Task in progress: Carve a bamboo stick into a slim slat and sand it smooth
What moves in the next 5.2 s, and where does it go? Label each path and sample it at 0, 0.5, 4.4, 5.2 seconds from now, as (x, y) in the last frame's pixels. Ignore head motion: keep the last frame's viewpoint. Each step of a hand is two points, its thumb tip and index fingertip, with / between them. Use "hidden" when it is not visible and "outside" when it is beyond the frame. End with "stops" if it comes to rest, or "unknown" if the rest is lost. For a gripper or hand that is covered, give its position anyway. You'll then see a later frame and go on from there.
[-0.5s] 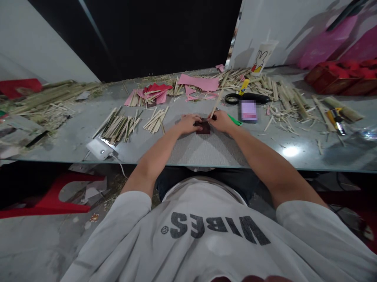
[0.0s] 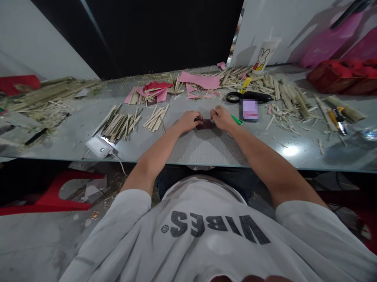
thin bamboo slat: (214, 112) (206, 114) (209, 110) (211, 108)
right hand: (210, 111)/(208, 118) (207, 118)/(207, 119) stops

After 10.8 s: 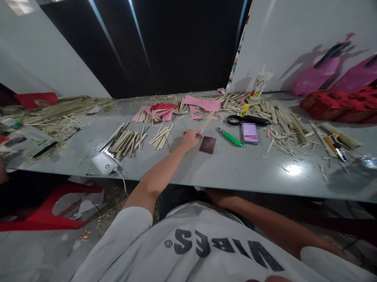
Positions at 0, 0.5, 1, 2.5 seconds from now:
thin bamboo slat: (207, 124) (209, 131) hidden (212, 132)
left hand: (200, 136)/(201, 139) (205, 137)/(206, 140) (208, 149)/(208, 141) (209, 152)/(212, 142)

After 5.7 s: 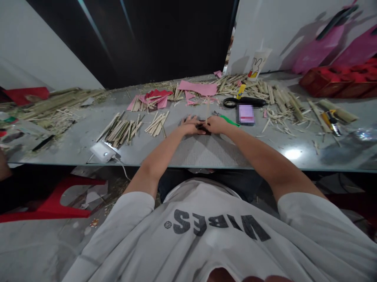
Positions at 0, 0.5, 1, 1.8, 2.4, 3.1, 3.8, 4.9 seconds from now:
thin bamboo slat: (206, 112) (223, 106) (216, 110) (212, 107) (219, 101) (213, 110) (214, 115) (208, 116)
left hand: (205, 134)/(204, 124) (205, 134)/(204, 122) (209, 122)/(207, 123) (201, 118)/(200, 121) (200, 117)/(201, 119) (205, 121)/(204, 124) (207, 135)/(207, 127) (206, 137)/(205, 129)
right hand: (203, 124)/(206, 127) (211, 113)/(214, 120) (203, 116)/(210, 122) (209, 106)/(215, 115) (214, 110)/(214, 117) (202, 116)/(207, 124) (208, 126)/(210, 129) (204, 128)/(208, 132)

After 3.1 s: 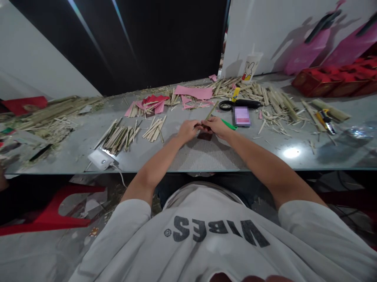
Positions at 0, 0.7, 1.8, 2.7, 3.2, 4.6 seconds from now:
left hand: (202, 126)/(202, 128) (204, 139)/(204, 131) stops
right hand: (198, 120)/(204, 128) (205, 130)/(207, 132) (201, 132)/(206, 135) (202, 127)/(206, 130) (202, 128)/(206, 131) (201, 133)/(205, 136)

